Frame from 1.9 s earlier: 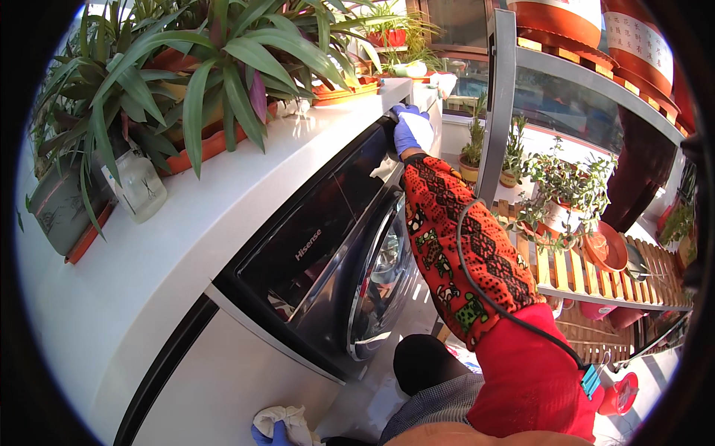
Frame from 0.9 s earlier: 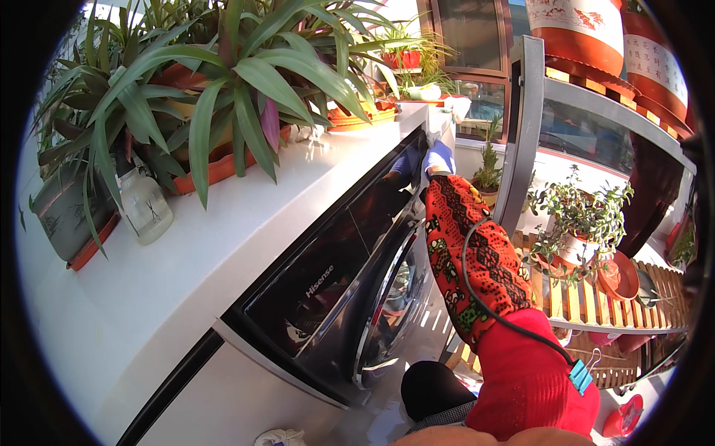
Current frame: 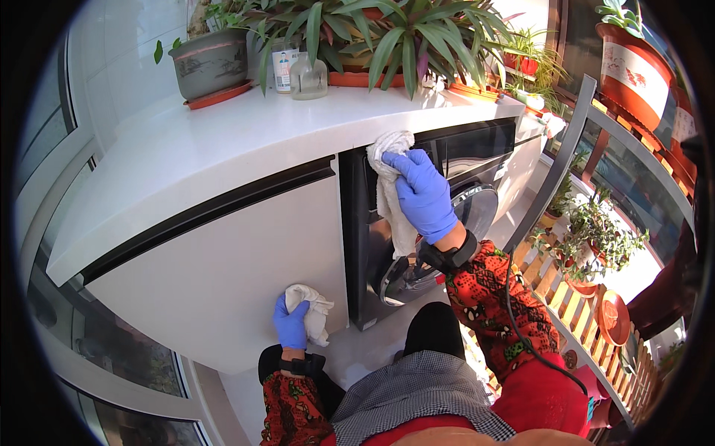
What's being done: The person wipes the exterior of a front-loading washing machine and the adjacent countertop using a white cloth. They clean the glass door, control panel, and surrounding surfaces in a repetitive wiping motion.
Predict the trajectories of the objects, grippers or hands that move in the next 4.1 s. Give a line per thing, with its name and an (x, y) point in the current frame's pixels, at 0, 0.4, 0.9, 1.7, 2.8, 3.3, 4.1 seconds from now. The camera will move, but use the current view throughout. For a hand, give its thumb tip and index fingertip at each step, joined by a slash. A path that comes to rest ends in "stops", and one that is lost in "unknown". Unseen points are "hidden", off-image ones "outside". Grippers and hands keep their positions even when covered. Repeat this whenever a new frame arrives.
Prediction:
off-white cleaning cloth: (390, 187) (400, 176) (390, 162) (414, 190) (460, 179) (411, 252) (427, 248)
right hand: (404, 175)/(392, 155) (408, 165)/(407, 139) (399, 167)/(382, 153) (403, 165)/(398, 146) (466, 148)/(468, 127) (432, 226)/(437, 204) (437, 234)/(444, 214)

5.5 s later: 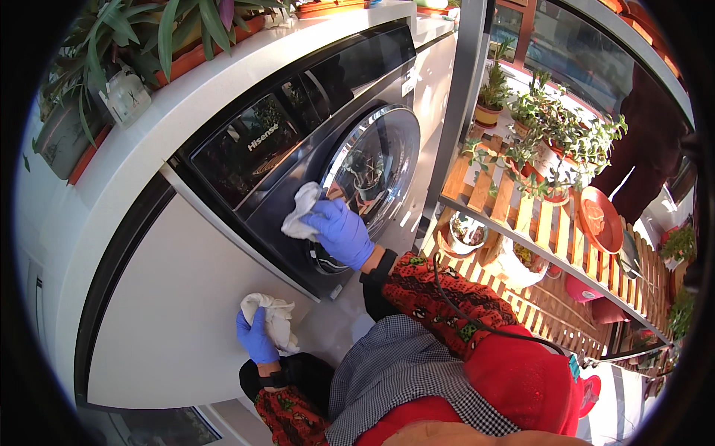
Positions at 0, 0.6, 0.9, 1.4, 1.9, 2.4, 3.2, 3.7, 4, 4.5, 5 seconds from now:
off-white cleaning cloth: (302, 212) (308, 213) (319, 206) (338, 224) (318, 247) (313, 220) (347, 151) (312, 157) (338, 154) (281, 211) (290, 225)
white terry cloth: (274, 319) (274, 323) (274, 327) (279, 331) (255, 330) (252, 335) (258, 339) (267, 328) stops
left hand: (259, 310)/(254, 305) (260, 313)/(257, 309) (261, 317)/(257, 312) (264, 320)/(259, 314) (240, 323)/(237, 315) (236, 329)/(234, 321) (243, 331)/(239, 323) (252, 319)/(249, 311) stops
right hand: (320, 233)/(309, 218) (321, 233)/(313, 226) (332, 204)/(327, 191) (342, 233)/(341, 221) (323, 262)/(316, 248) (318, 235)/(311, 222) (348, 130)/(347, 122) (314, 168)/(313, 159) (336, 132)/(338, 124) (285, 180)/(288, 169) (286, 189)/(287, 177)

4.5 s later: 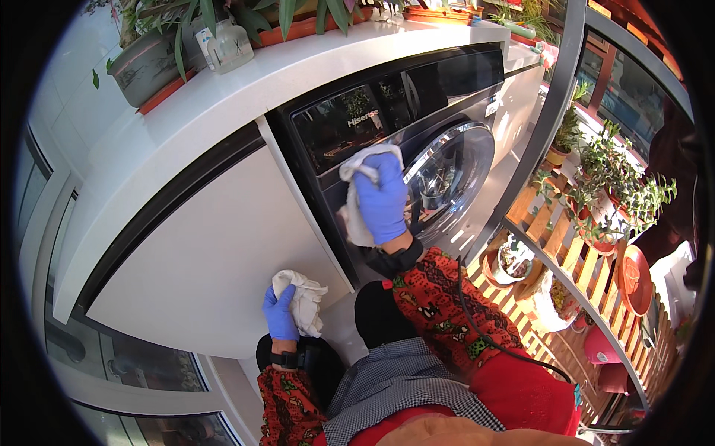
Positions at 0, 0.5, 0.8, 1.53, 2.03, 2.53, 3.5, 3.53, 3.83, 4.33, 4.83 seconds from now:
off-white cleaning cloth: (357, 192) (362, 207) (311, 134) (302, 189) (306, 185) (361, 297) (446, 256) (446, 256) (438, 255) (441, 258) (442, 260)
white terry cloth: (303, 299) (306, 300) (307, 300) (299, 302) (298, 304) (319, 297) (302, 194) (307, 190) (336, 248) (335, 246) (375, 214)
left hand: (290, 287)/(288, 280) (293, 287)/(289, 279) (293, 289)/(290, 281) (285, 292)/(282, 283) (282, 293)/(282, 284) (302, 288)/(300, 274) (314, 226)/(288, 204) (317, 214)/(291, 190) (348, 257)/(327, 241) (351, 256)/(326, 244) (375, 247)/(376, 221)
right hand: (368, 163)/(374, 154) (367, 173)/(371, 162) (319, 178)/(312, 168) (324, 203)/(318, 193) (326, 207)/(319, 198) (360, 271)/(352, 264) (459, 254)/(457, 243) (460, 257)/(460, 245) (449, 255)/(444, 248) (452, 257)/(448, 250) (456, 258)/(452, 252)

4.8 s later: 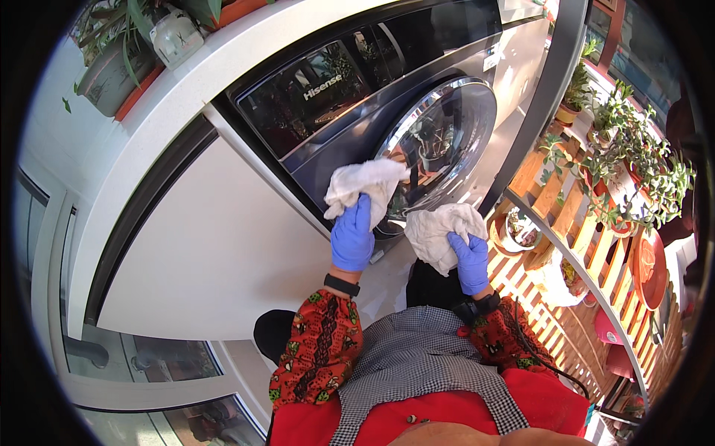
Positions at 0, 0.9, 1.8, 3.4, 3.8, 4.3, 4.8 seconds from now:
off-white cleaning cloth: (440, 233) (443, 232) (435, 232) (438, 230) (425, 232) stops
white terry cloth: (364, 186) (306, 170) (317, 215) (181, 214) (206, 197) (134, 296) (242, 154)
left hand: (367, 221)/(364, 195) (311, 211)/(310, 192) (330, 218)/(312, 202) (168, 217)/(174, 179) (219, 204)/(193, 181) (120, 313)/(112, 280) (235, 146)/(229, 114)
right hand: (455, 232)/(451, 224) (456, 232)/(455, 222) (447, 232)/(446, 219) (451, 231)/(451, 217) (437, 232)/(436, 222) stops

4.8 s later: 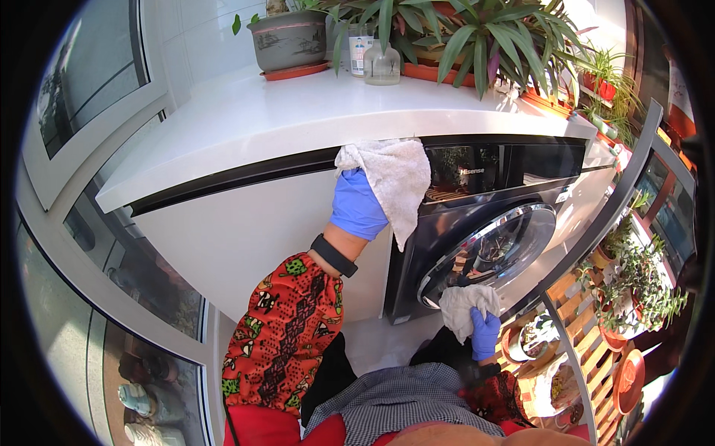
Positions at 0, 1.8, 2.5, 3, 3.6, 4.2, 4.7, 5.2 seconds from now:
white terry cloth: (392, 182) (302, 213) (423, 179) (430, 190) (481, 173) (436, 174) (401, 222) (405, 249)
left hand: (393, 173)/(396, 147) (289, 212)/(302, 189) (422, 168)/(417, 144) (400, 158)/(428, 139) (488, 170)/(490, 152) (442, 179)/(445, 155) (424, 222)/(412, 198) (423, 237)/(414, 218)

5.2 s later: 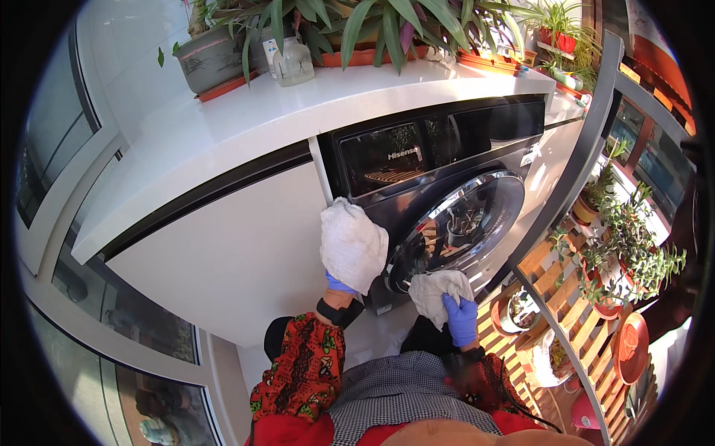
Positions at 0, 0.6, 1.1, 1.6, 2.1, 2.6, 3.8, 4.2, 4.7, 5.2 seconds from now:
off-white cleaning cloth: (437, 293) (516, 259) hidden hidden (673, 318) (545, 342) (559, 355) (555, 353) (493, 352) (402, 360)
white terry cloth: (353, 245) (331, 297) (334, 303) (337, 313) (336, 315) (333, 313) (340, 298) (370, 271) (397, 275) (392, 313)
left hand: (370, 230)/(357, 212) (352, 287)/(348, 278) (357, 296)/(352, 287) (361, 308)/(357, 300) (361, 312)/(356, 304) (357, 303)/(351, 303) (364, 288)/(362, 273) (394, 264)/(394, 246) (414, 280)/(417, 256) (403, 323)/(406, 304)
right hand: (447, 296)/(449, 285) (534, 273)/(545, 249) unknown

